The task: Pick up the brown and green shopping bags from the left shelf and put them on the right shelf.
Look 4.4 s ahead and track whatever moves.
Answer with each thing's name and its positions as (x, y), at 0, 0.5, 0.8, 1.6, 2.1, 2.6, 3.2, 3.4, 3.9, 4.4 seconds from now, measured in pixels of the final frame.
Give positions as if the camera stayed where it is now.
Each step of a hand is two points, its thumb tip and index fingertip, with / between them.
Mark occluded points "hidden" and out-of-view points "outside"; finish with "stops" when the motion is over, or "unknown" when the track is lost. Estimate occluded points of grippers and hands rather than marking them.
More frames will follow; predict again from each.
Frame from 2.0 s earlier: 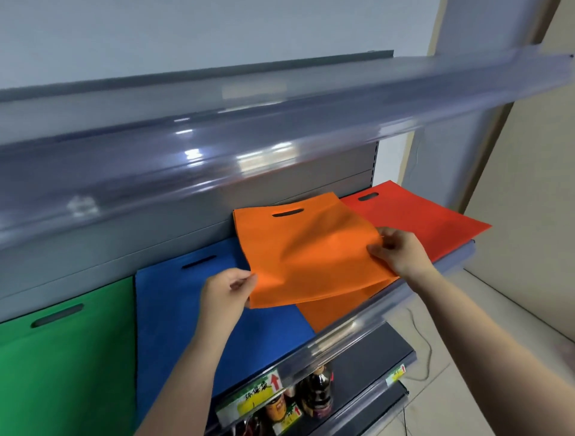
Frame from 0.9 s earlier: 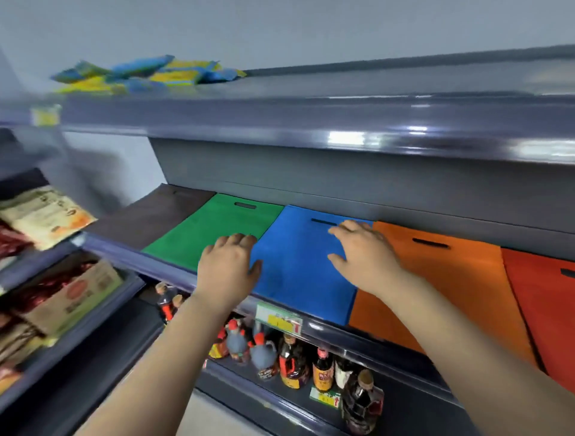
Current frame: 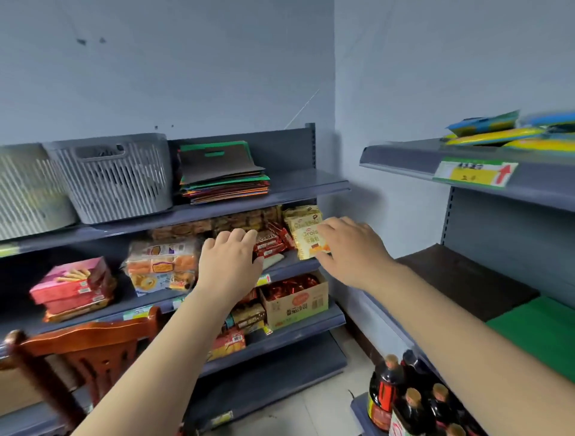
brown shopping bag: (218, 163) (218, 163) (218, 163) (209, 152) (215, 149) (223, 163) (225, 172) (233, 169) (278, 221) (368, 269)
green shopping bag: (214, 145) (214, 145) (214, 145) (214, 145) (214, 169) (204, 167) (191, 166) (192, 162) (233, 189) (289, 242)
left hand: (263, 249)/(256, 225) (221, 204)/(213, 188) (208, 186)/(201, 175) (200, 173)/(195, 164) (203, 172)/(205, 169) (188, 160)/(183, 173) (193, 182)/(189, 174) (195, 194)/(194, 184) (237, 220)/(242, 213) (273, 243)/(279, 240)
right hand: (313, 246)/(312, 226) (250, 197)/(248, 183) (229, 183)/(229, 172) (229, 153)/(236, 161) (237, 149)/(245, 157) (255, 159)/(259, 162) (259, 175)/(263, 178) (264, 179)/(264, 180) (307, 234)/(303, 230) (384, 302)/(386, 294)

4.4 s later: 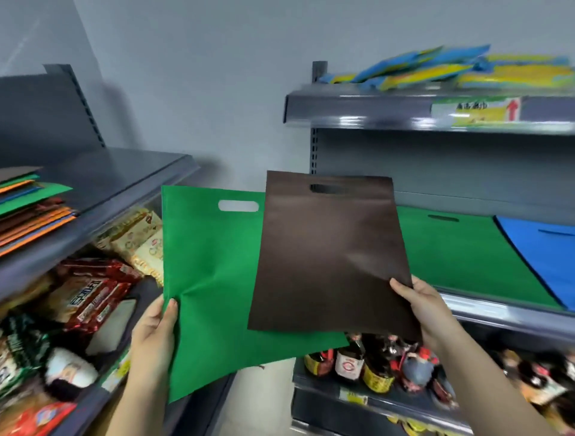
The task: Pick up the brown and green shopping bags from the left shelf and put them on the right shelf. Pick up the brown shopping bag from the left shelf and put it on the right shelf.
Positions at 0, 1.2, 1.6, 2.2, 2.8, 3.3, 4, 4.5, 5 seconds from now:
brown shopping bag: (332, 256) (363, 235) stops
green shopping bag: (225, 283) (234, 285) (298, 298) (483, 263) (466, 260) (479, 255) stops
brown shopping bags: (13, 173) (13, 173) (13, 173) (13, 173) (13, 173) (13, 173) (13, 173) outside outside
left hand: (177, 301)/(189, 289) (156, 279)/(171, 270) (230, 275)/(242, 269) (412, 245)/(427, 248) (406, 266)/(395, 247) (353, 222)/(346, 210) outside outside outside
right hand: (386, 282)/(378, 273) (306, 273)/(315, 257) (356, 335)/(353, 328) (552, 263)/(546, 256) (536, 248)/(528, 241) (393, 208)/(383, 196) outside outside outside

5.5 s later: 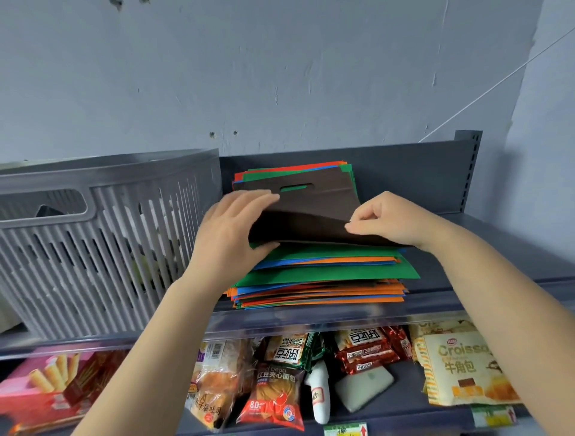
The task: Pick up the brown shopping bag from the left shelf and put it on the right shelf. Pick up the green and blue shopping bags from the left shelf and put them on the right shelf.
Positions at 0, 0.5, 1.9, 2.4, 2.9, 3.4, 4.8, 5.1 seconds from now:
brown shopping bags: (305, 211) (296, 208) outside hidden hidden hidden hidden hidden
green shopping bag: (314, 252) (314, 252) (314, 252) (314, 252) (314, 252) (314, 252) (312, 198) (322, 189)
left hand: (275, 243)/(274, 196) (257, 209)/(263, 205) outside/(353, 386) outside outside outside (261, 244)/(256, 218) (279, 258)/(275, 241)
right hand: (340, 228)/(355, 241) (327, 242)/(324, 239) outside unknown

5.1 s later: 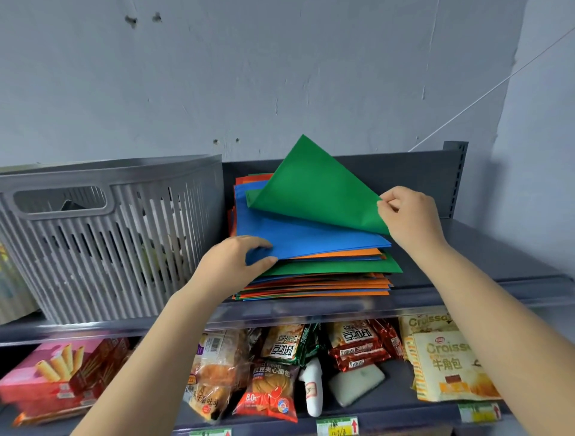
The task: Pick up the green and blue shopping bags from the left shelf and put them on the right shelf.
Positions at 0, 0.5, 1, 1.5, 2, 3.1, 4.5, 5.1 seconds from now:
green shopping bag: (314, 191) (312, 194) (310, 201) (308, 209) (314, 230) (496, 355) hidden hidden
blue shopping bag: (296, 236) (290, 235) (287, 237) (261, 228) (245, 220) (339, 277) hidden hidden
left hand: (275, 253)/(272, 238) (253, 236)/(255, 236) (259, 257)/(260, 246) (242, 210)/(233, 236) (243, 243)/(245, 241) (297, 346)/(299, 323) unknown
right hand: (384, 198)/(380, 200) (383, 203)/(378, 204) (378, 211)/(374, 208) (358, 230)/(368, 230) (382, 239)/(396, 237) outside unknown

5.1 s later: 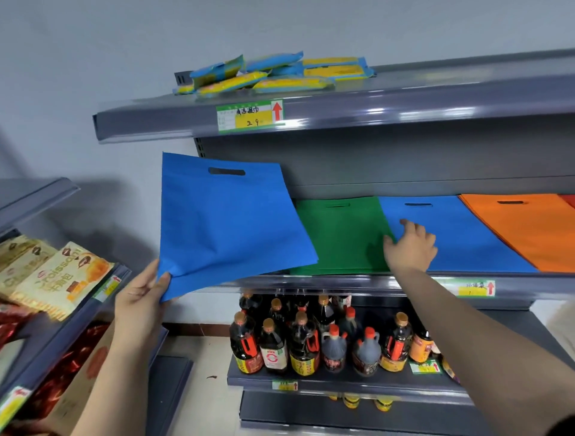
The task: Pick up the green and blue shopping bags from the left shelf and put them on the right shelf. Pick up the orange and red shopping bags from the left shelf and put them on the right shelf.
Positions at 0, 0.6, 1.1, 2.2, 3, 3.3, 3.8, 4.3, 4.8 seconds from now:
blue shopping bag: (229, 225) (378, 235) (451, 228) (487, 213) hidden hidden hidden hidden hidden
left hand: (167, 275)/(169, 252) (313, 260)/(315, 239) (388, 246)/(383, 228) (341, 238)/(322, 224) outside outside outside outside outside
right hand: (388, 236)/(403, 224) (435, 270)/(431, 261) (507, 260)/(511, 255) (398, 205)/(385, 192) outside outside outside outside outside

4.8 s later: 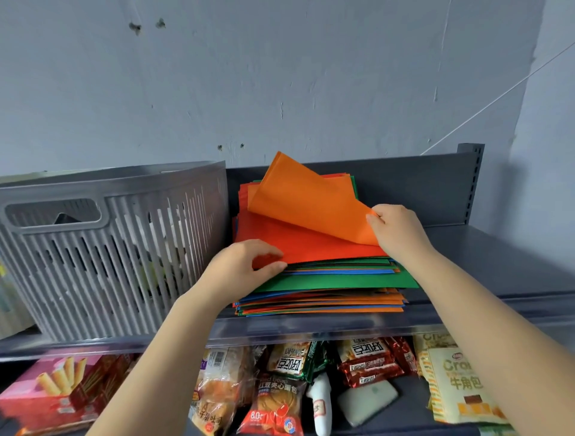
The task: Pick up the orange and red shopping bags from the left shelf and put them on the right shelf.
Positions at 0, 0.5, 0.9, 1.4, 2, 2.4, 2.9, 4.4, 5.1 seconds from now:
orange shopping bag: (310, 200) (311, 204) (309, 208) (311, 207) (315, 212) (315, 225) (368, 221) hidden hidden
red shopping bags: (292, 241) (282, 242) (283, 244) (278, 233) (250, 228) (253, 199) (256, 162) hidden hidden
left hand: (284, 262)/(283, 250) (250, 224)/(253, 218) (272, 264)/(270, 243) (251, 224)/(236, 209) (243, 245)/(242, 247) (234, 245)/(238, 218) (223, 261)/(219, 234) unknown
right hand: (370, 211)/(381, 231) (372, 216)/(381, 236) (366, 216)/(361, 224) (370, 218)/(373, 237) (372, 235)/(375, 229) (393, 248)/(404, 242) (472, 267)/(467, 252) unknown

